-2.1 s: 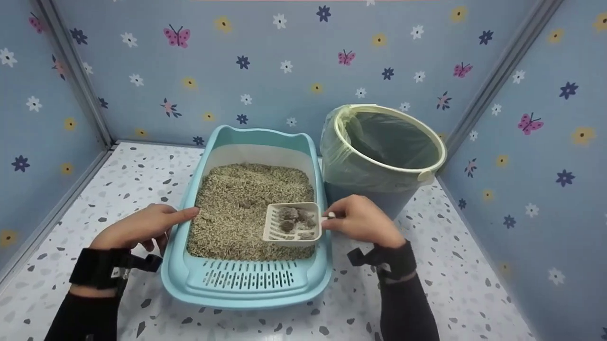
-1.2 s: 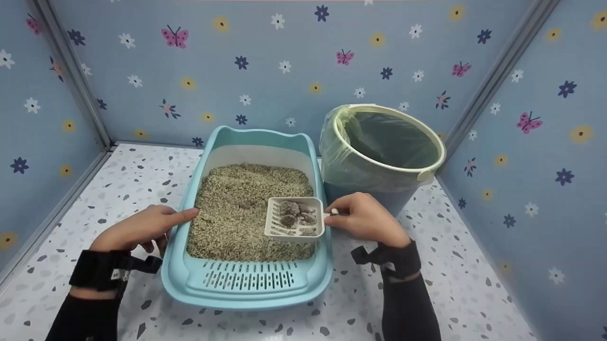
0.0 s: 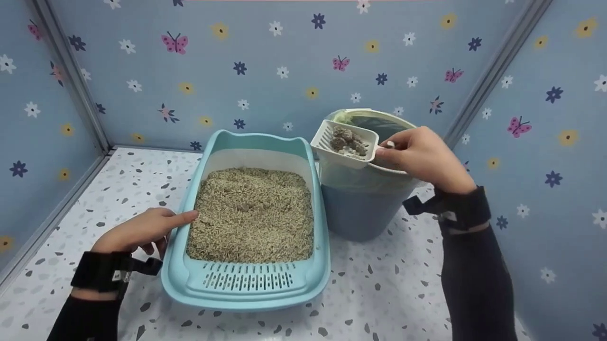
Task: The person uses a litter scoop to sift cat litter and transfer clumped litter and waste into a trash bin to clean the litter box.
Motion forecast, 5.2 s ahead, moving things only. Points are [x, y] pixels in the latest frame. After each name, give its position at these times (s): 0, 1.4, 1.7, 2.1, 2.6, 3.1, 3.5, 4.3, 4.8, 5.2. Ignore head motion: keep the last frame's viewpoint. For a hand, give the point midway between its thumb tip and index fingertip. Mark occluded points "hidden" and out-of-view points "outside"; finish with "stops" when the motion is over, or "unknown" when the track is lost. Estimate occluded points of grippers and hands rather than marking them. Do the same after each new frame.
white slotted litter scoop: [345, 143] [389, 136] [388, 133] [384, 133] [386, 123] [368, 115] [315, 135] [291, 196] [299, 206] [296, 204]
right hand: [374, 154] [415, 137] [416, 125] [409, 124] [416, 117] [391, 116] [343, 134] [291, 173] [289, 174] [286, 174]

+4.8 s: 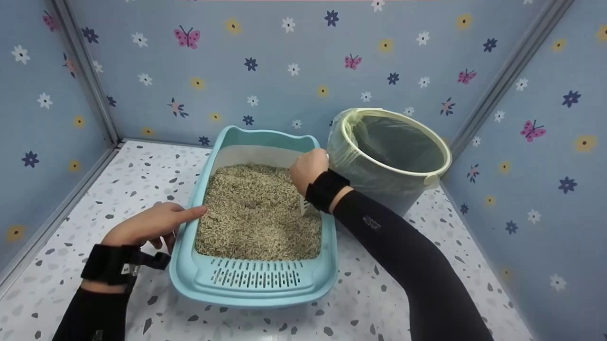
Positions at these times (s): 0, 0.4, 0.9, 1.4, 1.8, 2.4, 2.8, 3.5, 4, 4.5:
white slotted litter scoop: [307, 205] [305, 203] [295, 204] [275, 206] [261, 203] [252, 201] [246, 199] [236, 196] [231, 192] [230, 187]
right hand: [299, 172] [295, 172] [293, 175] [282, 182] [277, 188] [267, 190] [259, 192] [251, 193] [253, 190] [254, 185]

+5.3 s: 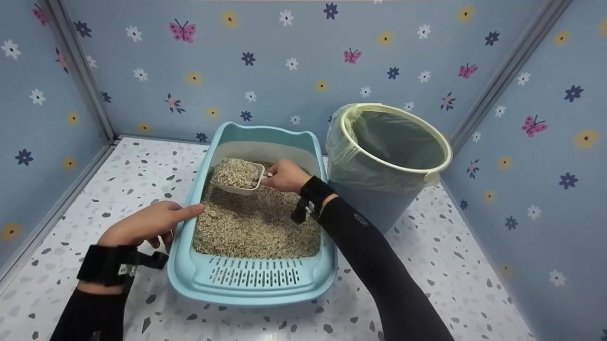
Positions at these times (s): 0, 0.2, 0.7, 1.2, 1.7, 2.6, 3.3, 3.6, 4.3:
white slotted litter scoop: [238, 176] [240, 175] [244, 171] [262, 177] [282, 201] [287, 203] [287, 204] [280, 205] [279, 210]
right hand: [263, 179] [265, 179] [270, 179] [290, 187] [308, 207] [309, 208] [309, 209] [306, 210] [306, 213]

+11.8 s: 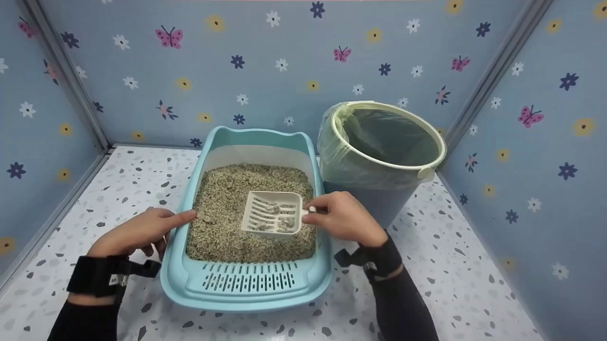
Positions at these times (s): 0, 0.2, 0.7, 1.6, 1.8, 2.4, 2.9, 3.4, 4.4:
white slotted litter scoop: [273, 213] [274, 213] [276, 212] [276, 211] [275, 209] [294, 165] [342, 119] [377, 119] [387, 118]

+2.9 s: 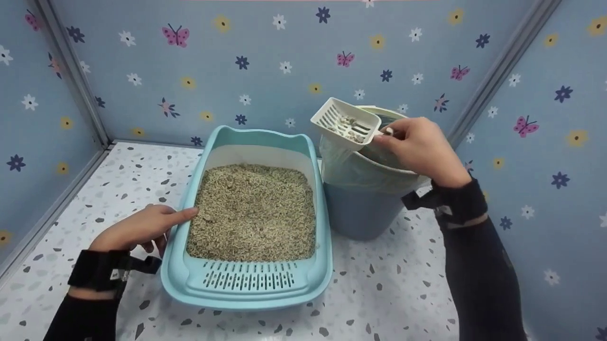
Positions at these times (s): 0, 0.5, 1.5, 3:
white slotted litter scoop: [346, 123] [379, 124] [389, 123] [357, 107]
right hand: [374, 141] [397, 138] [416, 134] [382, 128]

